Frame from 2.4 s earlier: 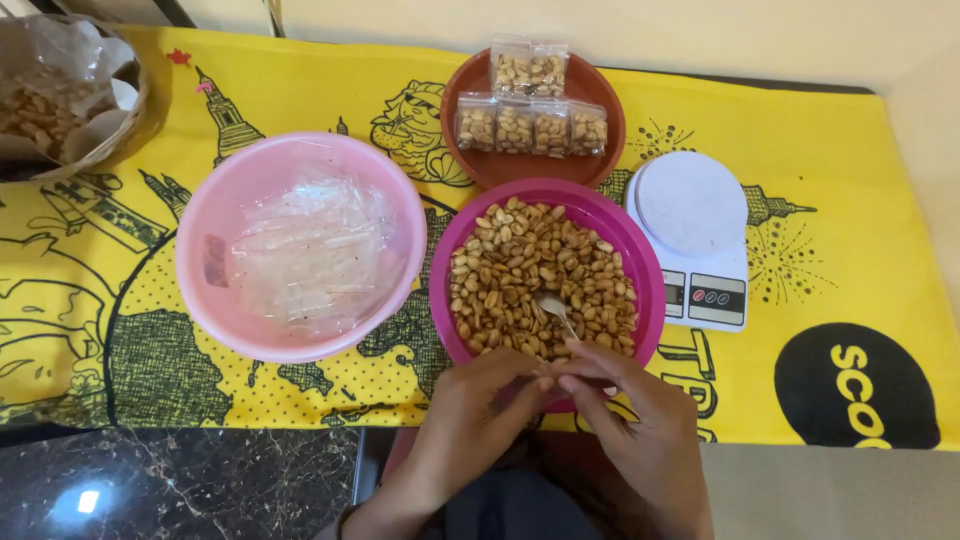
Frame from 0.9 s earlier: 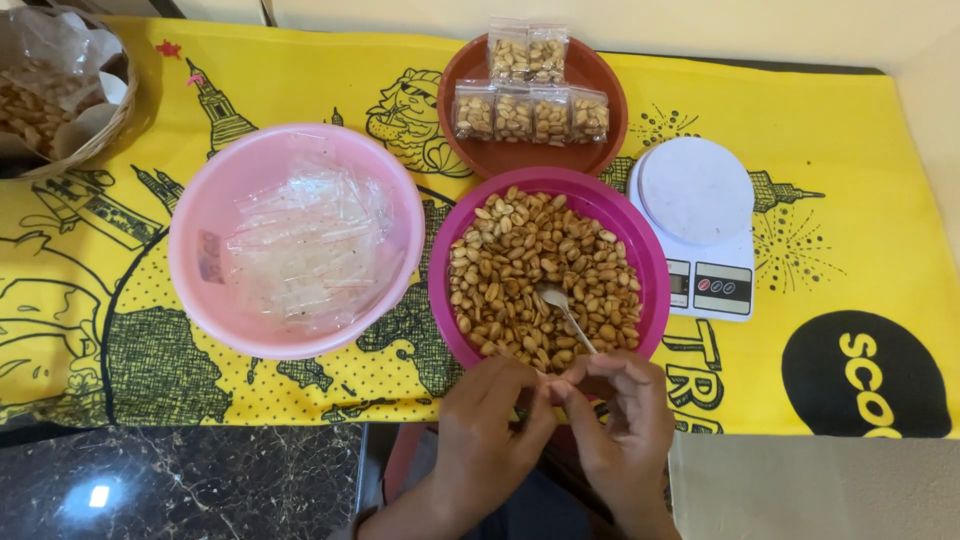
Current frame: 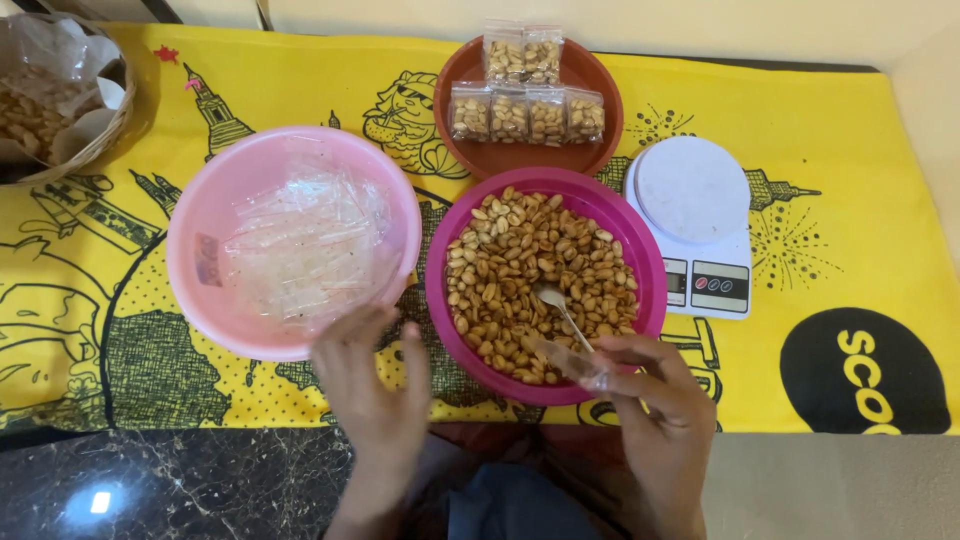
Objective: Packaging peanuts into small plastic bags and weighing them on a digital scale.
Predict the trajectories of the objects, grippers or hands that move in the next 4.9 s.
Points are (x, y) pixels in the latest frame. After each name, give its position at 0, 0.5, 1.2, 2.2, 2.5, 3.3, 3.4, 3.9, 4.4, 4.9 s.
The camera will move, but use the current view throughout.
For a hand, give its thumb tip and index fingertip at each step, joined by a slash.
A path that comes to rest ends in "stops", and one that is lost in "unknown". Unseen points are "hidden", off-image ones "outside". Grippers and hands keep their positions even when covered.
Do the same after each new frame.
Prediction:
small clear zip bag: (578, 366) (577, 350) (547, 366) (544, 365) (547, 367) (542, 373) (550, 383) (525, 379) (491, 354) (520, 295)
metal spoon: (566, 315) (566, 315) (566, 315) (566, 315) (566, 315) (566, 315) (566, 315) (570, 320) (583, 312) (588, 280)
left hand: (413, 325)/(385, 306) (378, 299)/(375, 285) (514, 358)/(498, 320) (465, 335)/(448, 309) (492, 347)/(462, 307) (527, 383)/(498, 332) (570, 431)/(562, 367) (546, 400)/(536, 365) (513, 373)/(495, 326) (545, 311)/(523, 265)
right hand: (601, 377)/(596, 372) (612, 370)/(617, 367) (591, 388)/(591, 357) (591, 390)/(591, 354) (590, 390)/(588, 354) (584, 399)/(581, 365) (580, 398)/(573, 366) (597, 385)/(593, 357) (629, 359)/(625, 349) (625, 289)/(612, 282)

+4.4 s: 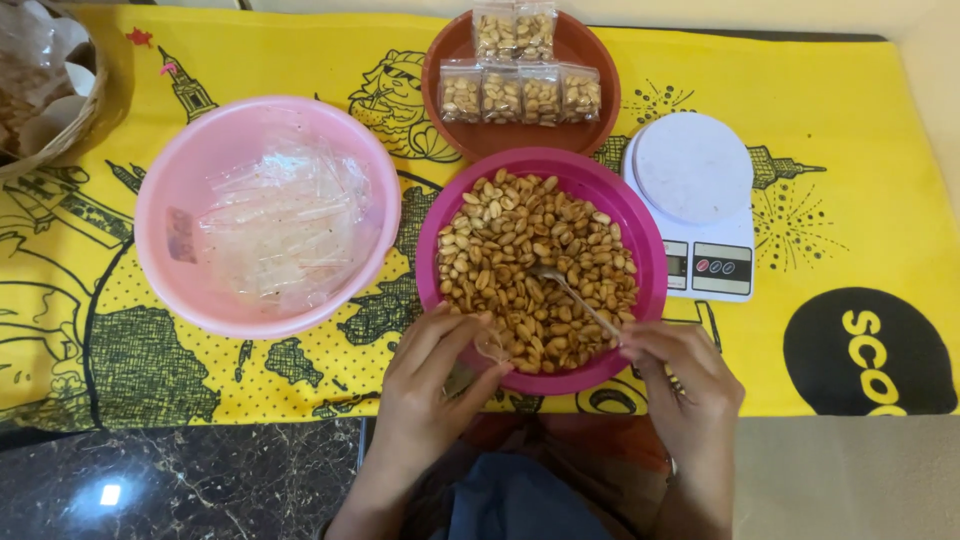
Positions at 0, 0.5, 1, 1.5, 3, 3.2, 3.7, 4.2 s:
small clear zip bag: (483, 345) (512, 282) (525, 273) (527, 272) (526, 282) stops
metal spoon: (579, 299) (583, 265) (584, 295) (641, 286) (595, 299) (631, 291) (577, 311) (591, 291)
left hand: (506, 364)/(487, 316) (539, 299)/(514, 251) (538, 284)/(526, 245) (538, 286)/(528, 248) (544, 297)/(527, 242) stops
right hand: (627, 346)/(623, 336) (623, 274)/(609, 267) (613, 278)/(591, 291) (707, 274)/(684, 258) (644, 280)/(618, 293) (701, 276)/(664, 285) (593, 316)/(581, 309) (634, 285)/(614, 296)

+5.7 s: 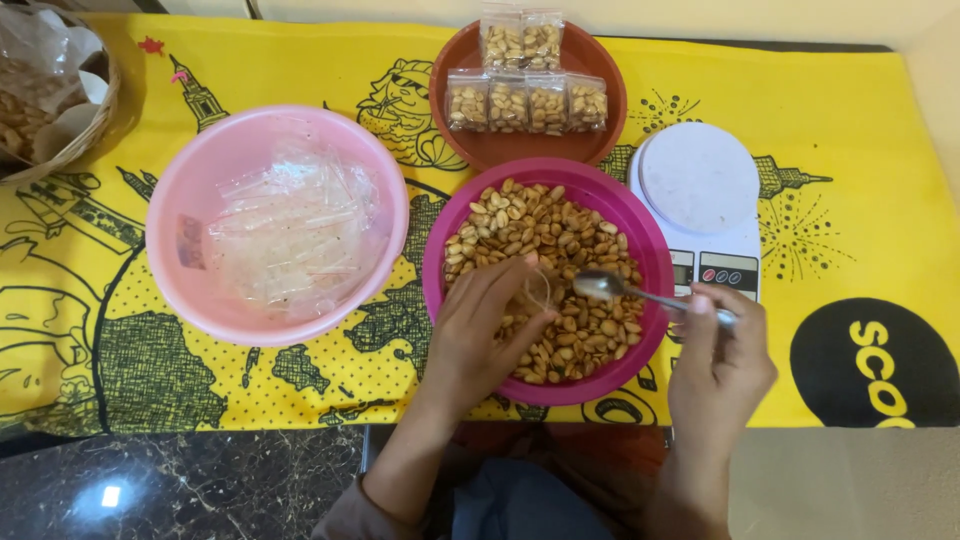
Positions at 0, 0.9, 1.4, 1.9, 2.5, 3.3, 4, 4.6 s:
small clear zip bag: (533, 295) (598, 339) (618, 329) (619, 332) (613, 331) (616, 333) (601, 325) (593, 310)
metal spoon: (645, 295) (572, 302) stops
light pink plastic bowl: (278, 225) (278, 225) (278, 225) (277, 224) (189, 249) (128, 274) (124, 277) (68, 278)
bunch of empty clear plastic bags: hidden hidden (306, 226) (294, 230) (202, 261) (368, 181) (399, 209) (399, 209)
left hand: (553, 315)/(533, 259) (542, 372)/(513, 298) (304, 246)/(224, 181) (307, 239)/(244, 198) (178, 269)/(110, 246) (350, 200)/(333, 174) (314, 222)/(270, 192) (195, 247)/(183, 238)
right hand: (702, 301)/(700, 290) (624, 347)/(648, 319) (642, 337)/(672, 310) (642, 340)/(670, 311) (636, 336)/(666, 306) (639, 342)/(670, 314) (630, 320)/(648, 299) (622, 295)/(636, 277)

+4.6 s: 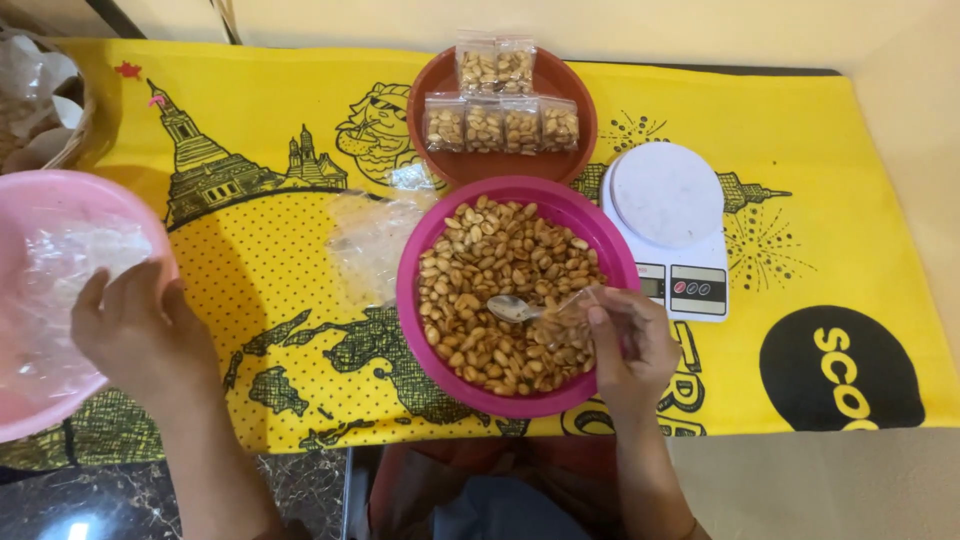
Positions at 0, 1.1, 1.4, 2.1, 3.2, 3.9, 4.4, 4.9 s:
small clear zip bag: (566, 324) (421, 283) (436, 296) (437, 287) (508, 317) (512, 319) (502, 324) (420, 290)
metal spoon: (533, 312) (516, 308) (530, 292) (518, 292) (593, 242) (560, 273) (545, 288) (548, 275)
magenta bowl of peanuts: (518, 295) (490, 281) stops
left hand: (168, 270)/(155, 261) (428, 292)/(435, 271) (391, 280)/(443, 245) (370, 279)/(412, 234) (488, 296)/(521, 280) (481, 291)/(526, 282) (472, 290)/(519, 284) (372, 267)/(424, 244)
right hand: (594, 309)/(606, 291) (550, 327)/(571, 320) (566, 295)/(574, 295) (553, 278)/(533, 289) (668, 203)/(636, 222) (625, 274)/(592, 264) (597, 293)/(572, 283) (588, 258)/(573, 271)

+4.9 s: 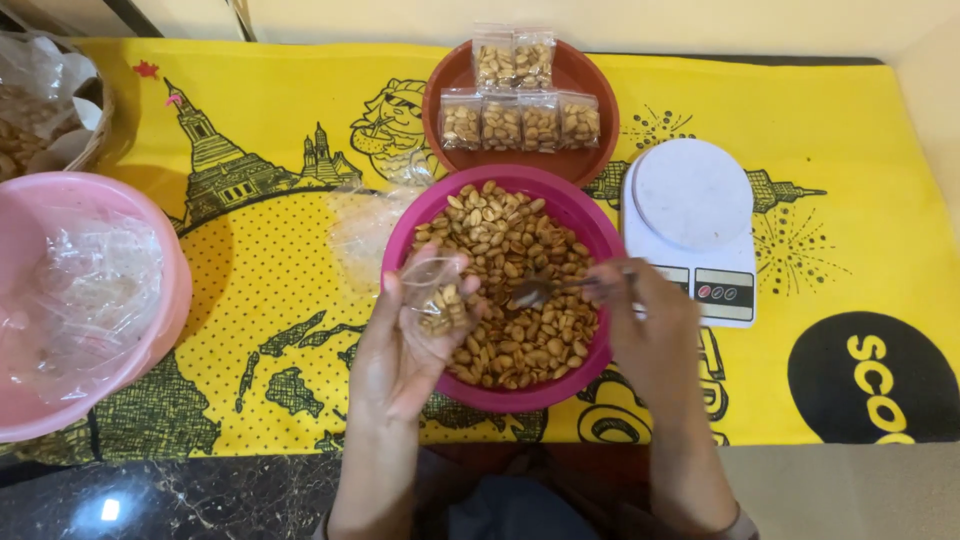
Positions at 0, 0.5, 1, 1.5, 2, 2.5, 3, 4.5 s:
small clear zip bag: (435, 297) (434, 295) (509, 322) (522, 326) (529, 326) (471, 317) (475, 308) (540, 353)
metal spoon: (567, 285) (547, 287) (619, 244) (580, 268) (611, 276) (591, 301) (559, 309) (616, 321)
left hand: (387, 274)/(439, 249) (386, 279)/(428, 250) (481, 303)/(521, 277) (480, 285)/(538, 283) (535, 346)/(547, 290) (442, 290)/(484, 267) (432, 278)/(479, 259) (521, 319)/(561, 313)
right hand: (609, 267)/(593, 279) (595, 262)/(571, 279) (707, 202)/(675, 224) (643, 251)/(615, 251) (677, 252)/(645, 257) (625, 279)/(616, 291) (587, 288)/(570, 303) (691, 307)/(660, 310)

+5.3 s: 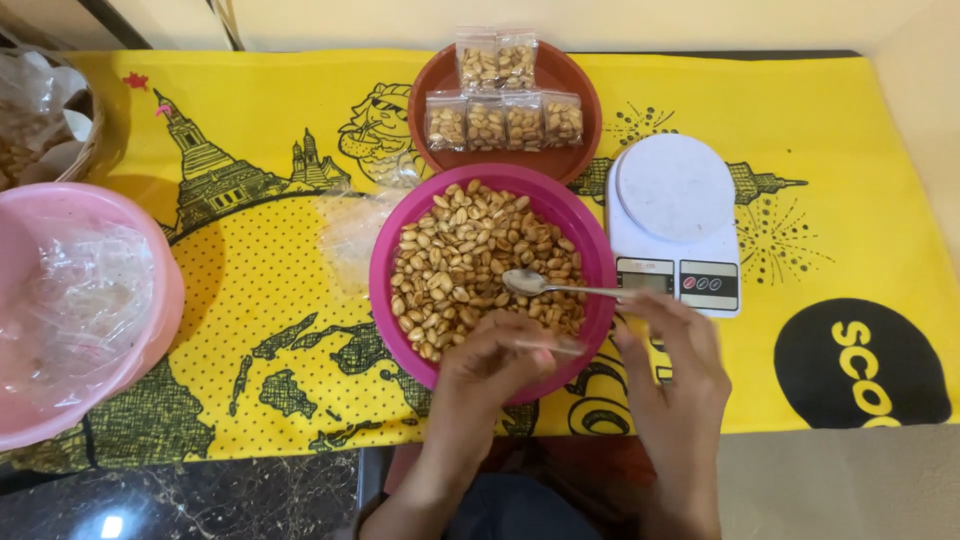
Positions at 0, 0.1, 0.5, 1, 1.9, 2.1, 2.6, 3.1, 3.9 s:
small clear zip bag: (540, 351) (573, 369) (675, 284) (681, 197) (688, 353) (689, 359) (714, 357) (707, 358) (764, 283)
white digital kitchen scale: (674, 225) (674, 225) (674, 225) (674, 225) (674, 225) (674, 225) (674, 225) (674, 230) (663, 265)
left hand: (551, 354)/(557, 348) (572, 375)/(576, 364) (479, 336)/(483, 308) (361, 306)/(369, 291) (365, 307)/(375, 294) (363, 305)/(375, 292) (658, 466)/(665, 432) (663, 364)/(622, 299) (569, 476)/(573, 485)
right hand: (624, 328)/(623, 305) (599, 388)/(598, 334) (719, 294)/(717, 288) (703, 219)/(701, 212) (707, 331)/(690, 292) (705, 326)/(703, 288) (738, 328)/(757, 300) (733, 324)/(721, 298) (813, 275)/(814, 268)

